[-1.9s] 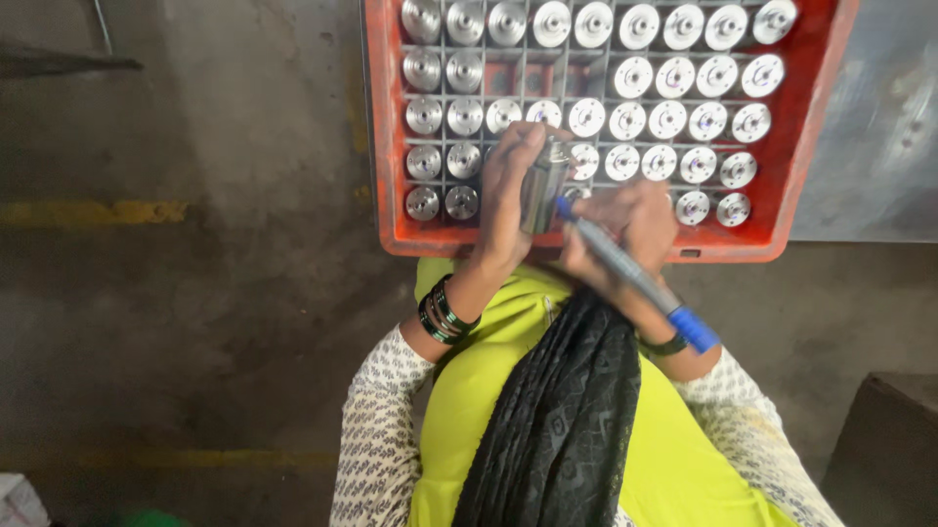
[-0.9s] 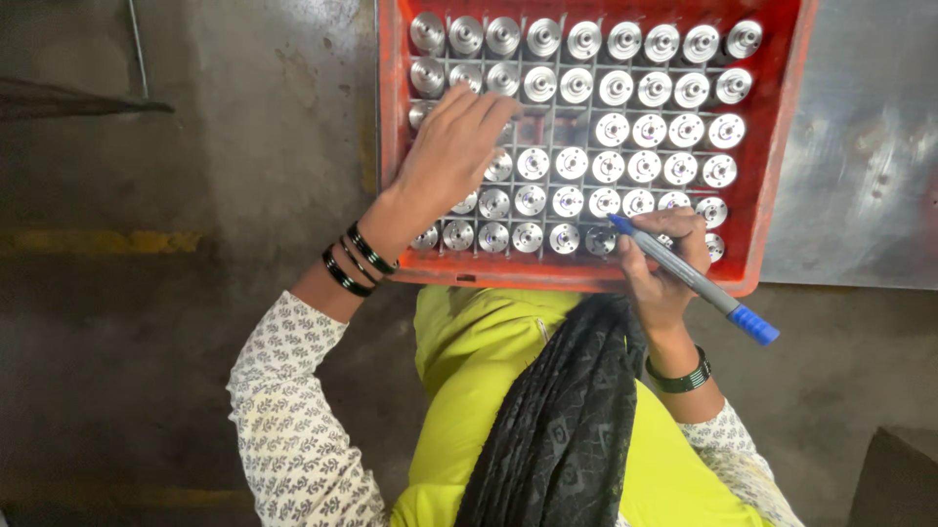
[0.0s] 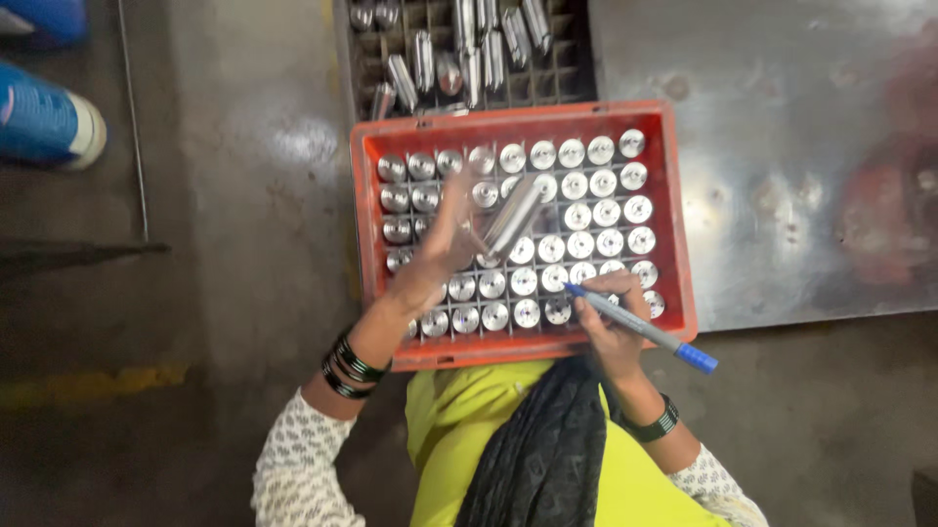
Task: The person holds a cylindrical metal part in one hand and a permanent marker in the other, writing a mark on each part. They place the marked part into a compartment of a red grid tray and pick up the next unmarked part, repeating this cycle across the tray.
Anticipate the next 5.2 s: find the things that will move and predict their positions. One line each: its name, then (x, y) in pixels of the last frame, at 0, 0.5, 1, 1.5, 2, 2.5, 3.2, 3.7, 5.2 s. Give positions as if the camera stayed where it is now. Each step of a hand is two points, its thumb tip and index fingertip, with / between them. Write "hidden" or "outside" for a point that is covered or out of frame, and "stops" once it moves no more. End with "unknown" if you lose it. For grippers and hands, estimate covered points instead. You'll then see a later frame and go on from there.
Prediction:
blue and grey marker: (640, 326) (615, 319) (623, 355) (602, 377) (616, 353) (685, 329) (694, 329) (687, 331) (612, 205)
steel cylindrical part: (511, 218) (502, 295) (512, 301) (512, 303) (518, 304) (506, 303) (507, 282) (498, 296) (478, 213)
left hand: (474, 240)/(470, 162) (494, 258)/(509, 261) (499, 263)/(523, 266) (503, 265)/(523, 266) (496, 261)/(520, 265) (495, 258)/(524, 260) (505, 254)/(520, 242) (487, 248)/(538, 277) (498, 252)/(499, 235)
right hand: (576, 298)/(591, 288) (564, 291)/(577, 275) (556, 327)/(570, 315) (533, 334)/(552, 322) (548, 316)/(561, 308) (606, 300)/(630, 291) (615, 300)/(639, 291) (607, 301)/(631, 292) (584, 223)/(609, 183)

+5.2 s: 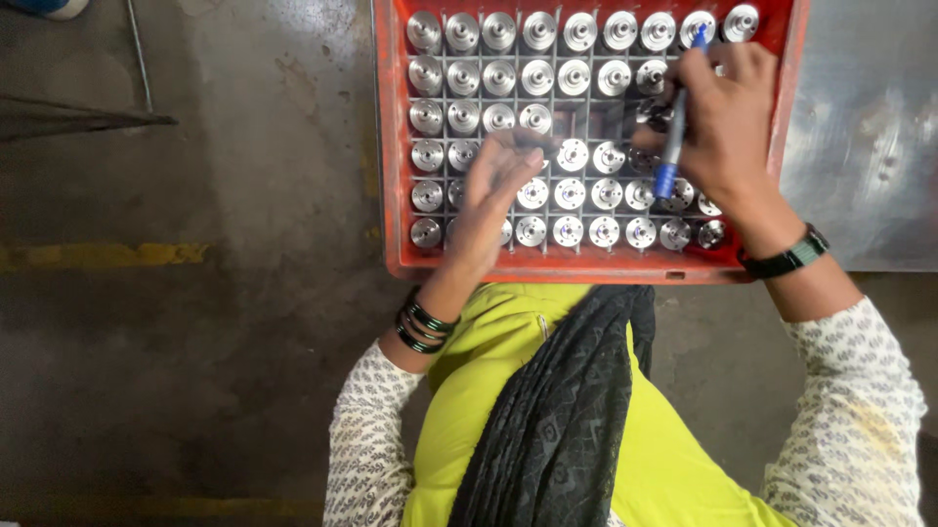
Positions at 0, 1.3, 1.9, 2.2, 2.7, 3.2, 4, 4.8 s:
blue and grey marker: (679, 117) (658, 332) (637, 307) (657, 318) (688, 150) (724, 145) (687, 283) (684, 286)
steel cylindrical part: (651, 117) (562, 225) (542, 229) (552, 219) (570, 113) stops
steel cylindrical part: (687, 123) (687, 123) (687, 123) (687, 123) (668, 124) (700, 113) (548, 209) (551, 215)
left hand: (538, 161)/(540, 140) (560, 191)/(592, 189) (514, 180)/(547, 191) (545, 191)/(549, 179) (535, 136)/(573, 107) (596, 145)/(584, 90) (539, 166)/(554, 169) (527, 173)/(563, 179)
right hand: (640, 137)/(681, 90) (594, 275)/(619, 267) (566, 265)/(594, 251) (597, 265)/(618, 253) (653, 138)/(689, 116) (661, 142)/(713, 94) (612, 246)/(632, 226) (605, 254)/(628, 240)

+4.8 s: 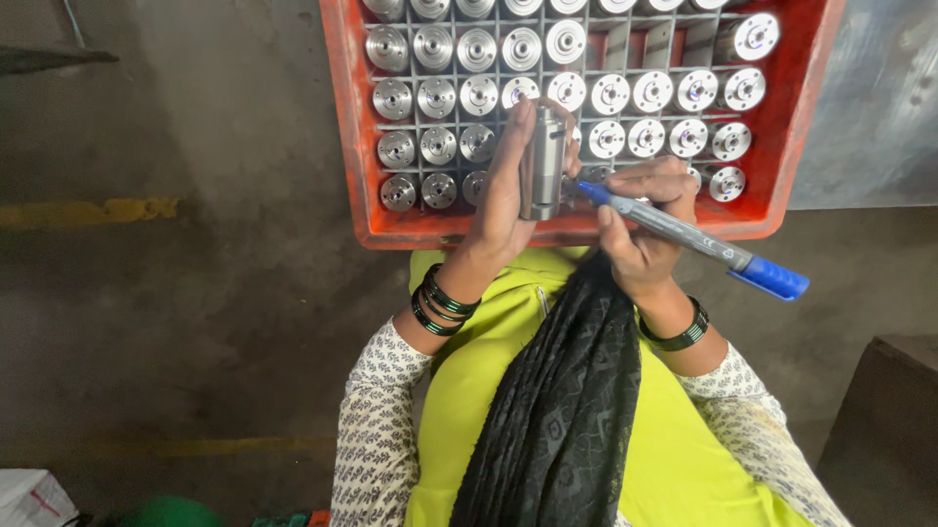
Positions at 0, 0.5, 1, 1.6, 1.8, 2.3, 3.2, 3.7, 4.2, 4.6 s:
blue and grey marker: (689, 239) (713, 217) (647, 262) (637, 265) (651, 263) (704, 237) (638, 264) (674, 259) (782, 225) (777, 230)
steel cylindrical part: (544, 164) outside hidden hidden hidden hidden hidden hidden hidden hidden
steel cylindrical part: (755, 37) (755, 37) (755, 37) (759, 24) (667, 26) (535, 155) (533, 172) (536, 166) (590, 146) (597, 144)
left hand: (517, 113)/(558, 118) outside outside (725, 38)/outside (584, 20)/outside (513, 99)/(534, 103) (523, 113)/(540, 110) (509, 101)/(553, 119) (590, 98)/(598, 83) (603, 98)/(604, 81)
right hand: (604, 204)/(629, 188) (638, 175)/(665, 162) (601, 202)/(633, 193) (594, 204)/(629, 197) (606, 200)/(646, 195) (621, 190)/(653, 176) (564, 208)/(589, 195) (586, 216)/(615, 201) (701, 170)/(732, 161) (696, 172)/(729, 160)

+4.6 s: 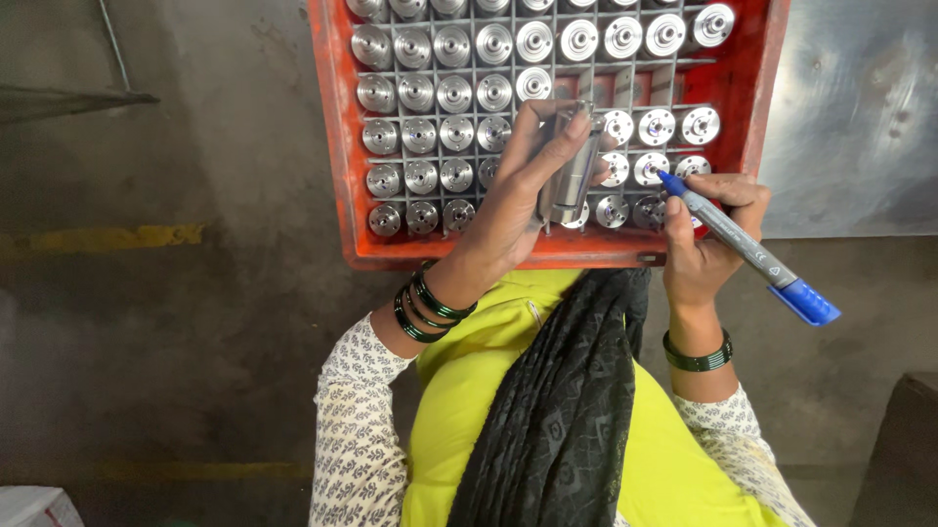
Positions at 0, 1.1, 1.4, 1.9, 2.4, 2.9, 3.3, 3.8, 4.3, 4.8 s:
blue and grey marker: (747, 249) (735, 253) (734, 254) (736, 252) (752, 249) (659, 277) (629, 283) (645, 259) (741, 234) (781, 196)
steel cylindrical part: (572, 170) (578, 90) stops
steel cylindrical part: (617, 127) (617, 127) (617, 128) (650, 116) (524, 155) (534, 185) (539, 185) (536, 188) (545, 190) (615, 86)
left hand: (574, 130)/(579, 116) (574, 108)/(609, 86) (600, 139)/(639, 99) (611, 148)/(640, 84) (506, 125)/(538, 110) (539, 148)/(545, 138) (538, 145)/(549, 141) (511, 137)/(542, 141) (536, 147)/(557, 137) (589, 110)/(651, 75)
right hand: (672, 196)/(701, 185) (664, 199)/(695, 190) (663, 198)/(693, 191) (667, 198)/(698, 191) (676, 196)/(712, 192) (586, 229)/(611, 218) (564, 229)/(580, 217) (573, 215)/(595, 207) (675, 178)/(714, 170) (752, 141)/(777, 139)

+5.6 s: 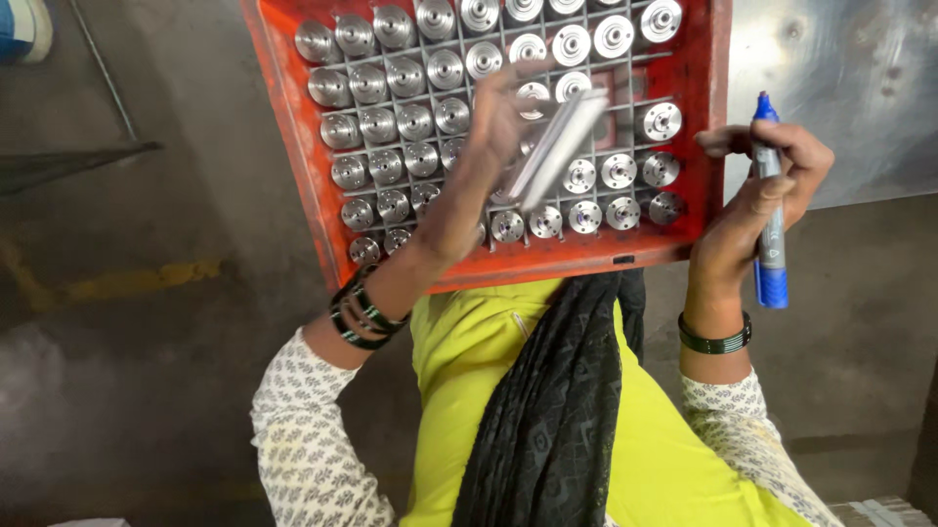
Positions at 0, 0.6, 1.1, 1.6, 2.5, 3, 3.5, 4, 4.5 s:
blue and grey marker: (769, 201) (637, 289) (619, 288) (607, 306) (778, 253) (783, 249) (754, 241) (633, 275) (628, 294)
steel cylindrical part: (557, 148) (518, 210) (520, 218) (520, 212) (606, 90) (614, 78) stops
steel cylindrical part: (661, 120) (661, 120) (661, 120) (661, 120) (661, 120) (566, 137) (533, 198) (533, 209) (528, 212)
left hand: (540, 160)/(566, 102) (506, 171)/(522, 168) (493, 170)/(525, 173) (489, 164)/(519, 169) (631, 120)/(678, 81) (541, 145)/(539, 74) (512, 162)/(552, 156) (530, 166)/(547, 160) (515, 162)/(537, 159)
right hand: (777, 177)/(765, 138) (564, 240)/(583, 229) (549, 246)/(565, 233) (542, 254)/(561, 243) (711, 200)/(734, 191) (712, 200)/(735, 192) (667, 210)/(697, 196) (566, 229)/(584, 220) (561, 244)/(577, 235)

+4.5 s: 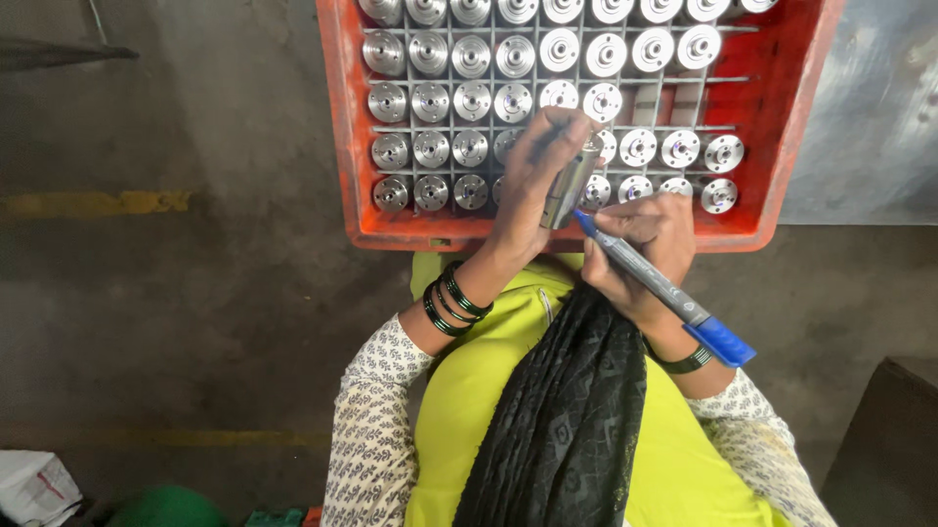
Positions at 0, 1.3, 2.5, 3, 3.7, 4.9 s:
blue and grey marker: (663, 287) (772, 98) (655, 268) (668, 265) (648, 274) (784, 130)
steel cylindrical part: (570, 183) (746, 47) (756, 41) stops
steel cylindrical part: (601, 102) (605, 100) (539, 175) (547, 174) (541, 177) (734, 102)
left hand: (566, 125)/(585, 126) (601, 111)/(631, 70) (524, 115)/(545, 118) (526, 121)/(555, 131) (516, 112)/(545, 119) (540, 94)/(590, 70)
right hand: (596, 224)/(620, 215) (731, 85)/(778, 79) (587, 216)/(614, 200) (581, 208)/(610, 202) (579, 224)/(610, 209) (717, 141)/(787, 119)

